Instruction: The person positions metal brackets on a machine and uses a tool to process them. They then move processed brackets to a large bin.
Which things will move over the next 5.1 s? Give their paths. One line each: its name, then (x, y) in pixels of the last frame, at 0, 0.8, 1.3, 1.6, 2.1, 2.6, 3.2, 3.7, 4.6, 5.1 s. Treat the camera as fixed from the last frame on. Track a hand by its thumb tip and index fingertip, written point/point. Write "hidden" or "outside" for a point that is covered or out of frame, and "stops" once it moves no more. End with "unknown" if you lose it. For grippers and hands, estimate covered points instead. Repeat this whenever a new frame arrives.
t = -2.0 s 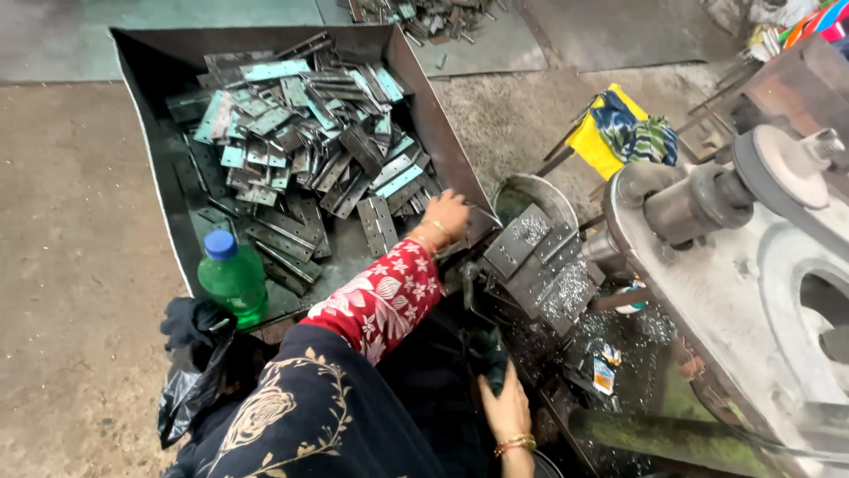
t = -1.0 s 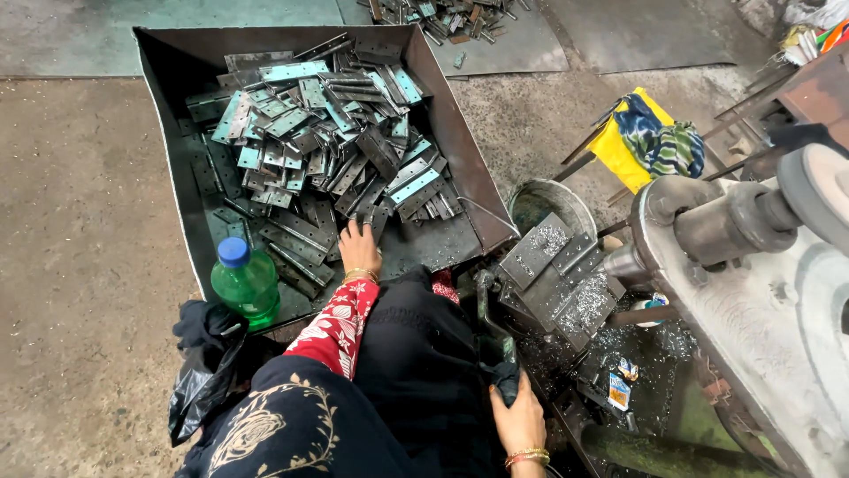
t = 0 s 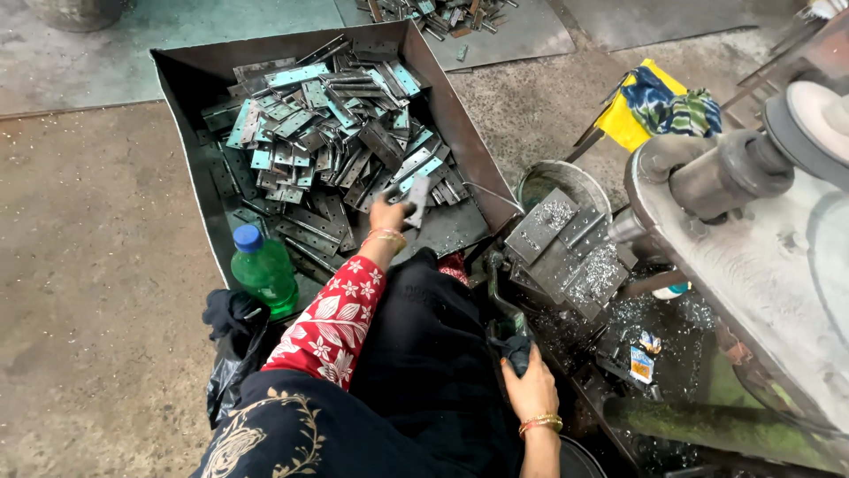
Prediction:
dark steel hinge: (413, 199) (556, 278) (547, 263) (546, 268) (545, 263) (555, 268) (549, 264) (546, 253) (543, 243) (544, 244)
bent metal lever with cloth-wrapped handle: (511, 323) (513, 362) (511, 338) (510, 338) (508, 333) (509, 343) (498, 348) (500, 343) (490, 346) (499, 343)
left hand: (411, 206)/(399, 188) (540, 326)/(550, 311) (522, 291)/(524, 280) (522, 300)/(525, 289) (522, 285)/(524, 275) (527, 298)/(533, 288) (525, 292)/(525, 280) (529, 283)/(529, 270) (527, 278)/(523, 267) (529, 281)/(521, 269)
right hand: (504, 361)/(534, 340) (505, 377)/(533, 351) (498, 367)/(530, 343) (499, 370)/(530, 345) (498, 368)/(526, 344) (497, 376)/(525, 358) (482, 381)/(506, 367) (490, 369)/(513, 358) (478, 367)/(500, 359) (485, 368)/(509, 356)

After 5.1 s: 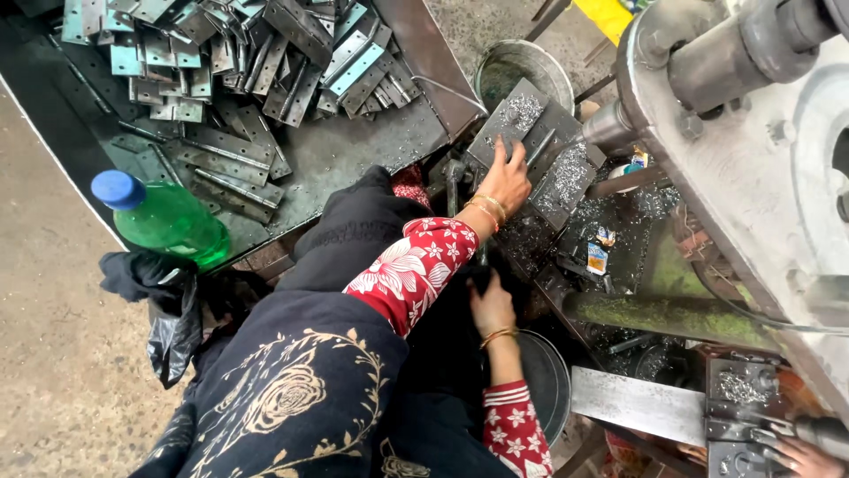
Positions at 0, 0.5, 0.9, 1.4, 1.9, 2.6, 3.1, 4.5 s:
dark steel hinge: (540, 150) (534, 145) (556, 142) (553, 137) (569, 122) (539, 171) (548, 176) (536, 178)
bent metal lever with cloth-wrapped handle: (482, 258) (470, 255) (480, 261) (489, 252) (477, 261) (499, 249) (505, 249) (489, 237)
left hand: (517, 191)/(509, 177) (500, 194)/(498, 183) (520, 183)/(517, 173) (519, 175)/(515, 167) (535, 154)/(531, 147) (500, 217)/(497, 210) (517, 203)/(520, 195) (501, 197)/(508, 177)
right hand: (469, 284)/(492, 269) (459, 283)/(486, 270) (465, 289)/(489, 272) (479, 281)/(501, 266) (465, 290)/(487, 274) (491, 279)/(513, 262) (489, 280)/(512, 261) (517, 229)/(527, 207)

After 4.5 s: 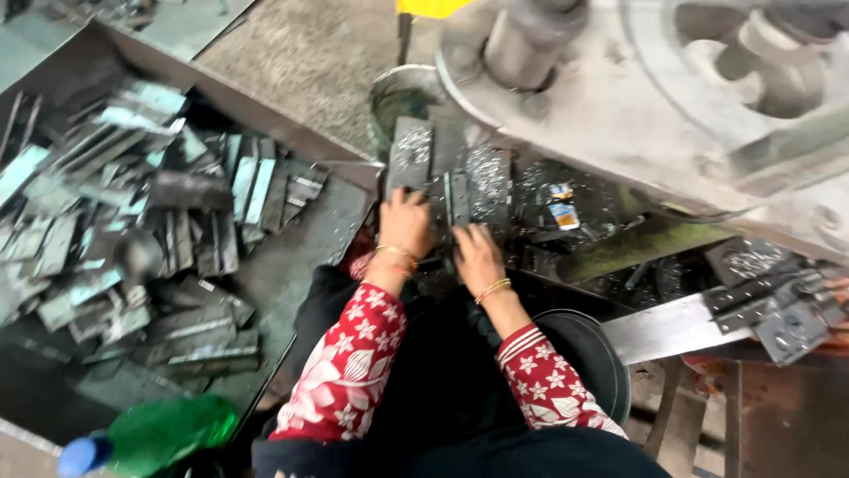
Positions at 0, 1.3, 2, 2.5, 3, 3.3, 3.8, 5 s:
dark steel hinge: (448, 199) (454, 175) (448, 176) (453, 170) (452, 159) (452, 156) (452, 142) (439, 136)
bent metal lever with cloth-wrapped handle: (438, 270) (458, 279) (457, 278) (456, 288) (455, 289) (457, 283) (455, 284) (453, 271)
left hand: (429, 229)/(427, 210) (443, 216)/(438, 210) (442, 223)/(437, 216) (449, 215)/(443, 209) (446, 202)/(441, 200) (448, 211)/(444, 206) (449, 206)/(444, 200) (417, 180)/(415, 164)
right hand: (458, 249)/(455, 227) (463, 316)/(480, 294) (459, 311)/(478, 288) (455, 321)/(473, 294) (457, 322)/(474, 296) (460, 316)/(476, 285) (452, 323)/(470, 295) (462, 305)/(474, 274)

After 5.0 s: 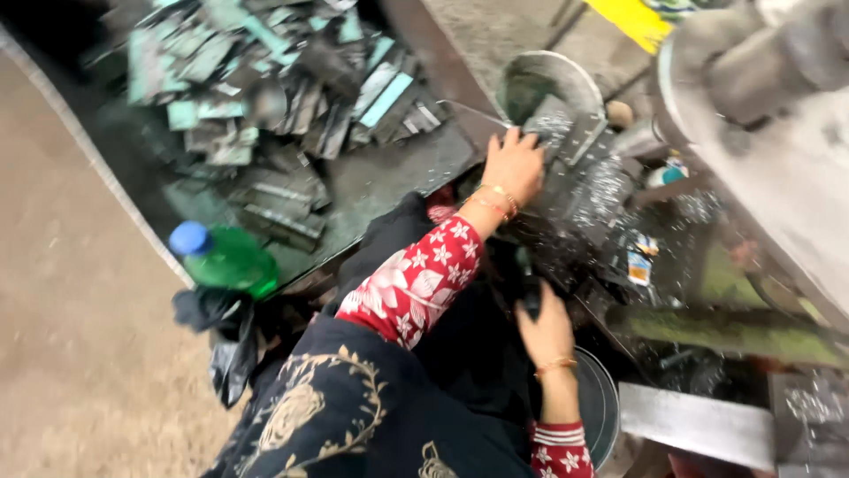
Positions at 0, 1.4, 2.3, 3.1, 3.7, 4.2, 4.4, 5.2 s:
dark steel hinge: (329, 129) (359, 127) (556, 201) (552, 193) (560, 167) stops
bent metal lever with cloth-wrapped handle: (523, 270) (524, 260) (518, 281) (522, 276) (519, 267) (507, 283) stops
left hand: (534, 170)/(538, 155) (370, 164)/(369, 149) (538, 256)/(535, 246) (520, 241)/(521, 229) (531, 217)/(529, 210) (531, 217)/(533, 209) (535, 216)/(533, 209) (536, 211)/(533, 202)
right hand: (520, 304)/(543, 281) (527, 297)/(544, 275) (522, 293)/(539, 269) (511, 300)/(541, 267) (510, 301)/(543, 271) (497, 315)/(523, 293) (499, 315)/(521, 295) (495, 313)/(515, 295)

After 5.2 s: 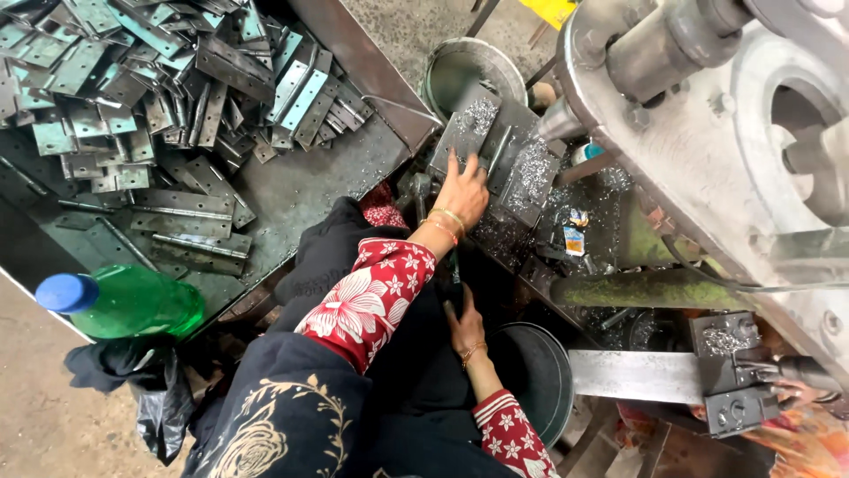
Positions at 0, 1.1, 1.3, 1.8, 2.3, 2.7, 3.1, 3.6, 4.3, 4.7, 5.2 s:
dark steel hinge: (499, 151) (506, 136) (505, 131) (517, 137) (505, 163) (501, 169) (496, 168) (504, 178) (500, 210) (509, 204) (483, 173)
bent metal lever with cloth-wrapped handle: (452, 272) (465, 260) (455, 268) (456, 278) (478, 250) (477, 251) (473, 249) (465, 254) stops
left hand: (479, 201)/(475, 191) (486, 185)/(479, 174) (483, 176)/(480, 164) (488, 173)/(486, 165) (473, 211)/(466, 202) (473, 216)/(471, 209) (463, 214)/(473, 202) (500, 189)/(498, 176) (475, 179)/(472, 177) (454, 176)/(461, 155) (459, 216)/(466, 197)
right hand: (447, 305)/(466, 284) (467, 290)/(482, 271) (450, 299)/(469, 278) (448, 303)/(468, 286) (468, 285)/(491, 263) (465, 286)/(487, 266) (464, 286)/(487, 265) (463, 288)/(488, 266) (514, 245)/(534, 230) (524, 234)/(533, 218) (471, 249)/(484, 219)

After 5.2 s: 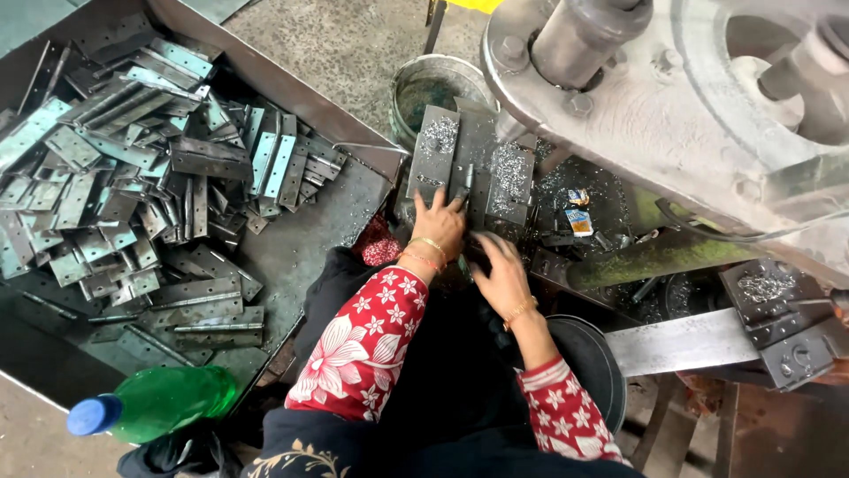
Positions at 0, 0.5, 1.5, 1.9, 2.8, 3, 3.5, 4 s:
dark steel hinge: (467, 190) (468, 186) (467, 180) (465, 173) (468, 162) (470, 166) (477, 151) (472, 142)
bent metal lever with cloth-wrapped handle: (463, 268) (462, 291) (459, 283) (458, 292) (461, 283) (463, 282) (462, 287) (467, 269)
left hand: (454, 236)/(457, 216) (453, 224)/(452, 215) (459, 214)/(454, 208) (459, 210)/(454, 204) (463, 217)/(459, 207) (466, 219)/(461, 211) (470, 204)/(463, 197) (467, 195)/(459, 188)
right hand: (472, 266)/(477, 233) (461, 331)/(480, 293) (458, 316)/(474, 289) (457, 325)/(472, 298) (457, 315)/(471, 291) (461, 311)/(477, 290) (459, 317)/(477, 296) (477, 301)/(488, 284)

